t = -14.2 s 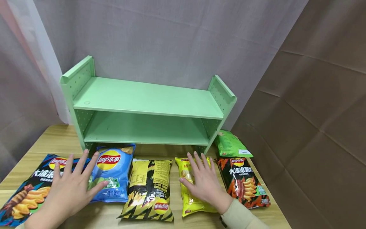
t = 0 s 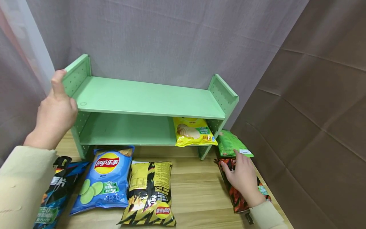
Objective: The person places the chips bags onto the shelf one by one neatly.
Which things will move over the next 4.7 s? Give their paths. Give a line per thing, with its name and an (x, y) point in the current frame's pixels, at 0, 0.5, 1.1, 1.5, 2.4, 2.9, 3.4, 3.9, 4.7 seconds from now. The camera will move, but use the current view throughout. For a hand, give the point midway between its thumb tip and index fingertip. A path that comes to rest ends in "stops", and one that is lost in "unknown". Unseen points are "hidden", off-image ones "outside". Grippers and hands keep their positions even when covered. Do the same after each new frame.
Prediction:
red and black Lay's chips bag: (243, 184) (242, 183) (229, 188) (216, 190) (214, 188) (214, 188) (213, 188) (215, 187) (199, 179)

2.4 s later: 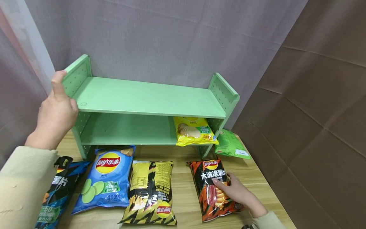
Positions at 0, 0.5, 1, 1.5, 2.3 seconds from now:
red and black Lay's chips bag: (215, 188) (215, 188) (214, 188) (216, 186) (200, 178)
right hand: (227, 176) (224, 178) (224, 176) (225, 174) (213, 167)

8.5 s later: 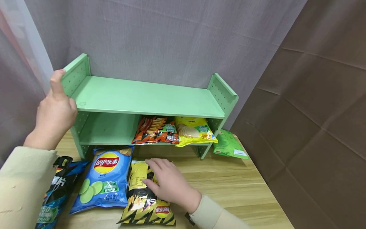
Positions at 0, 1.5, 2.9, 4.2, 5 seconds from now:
yellow and black striped Lay's chips bag: (148, 192) (159, 185) (154, 185) (166, 172) (166, 186)
right hand: (151, 169) (183, 174) (170, 183) (191, 168) (187, 174)

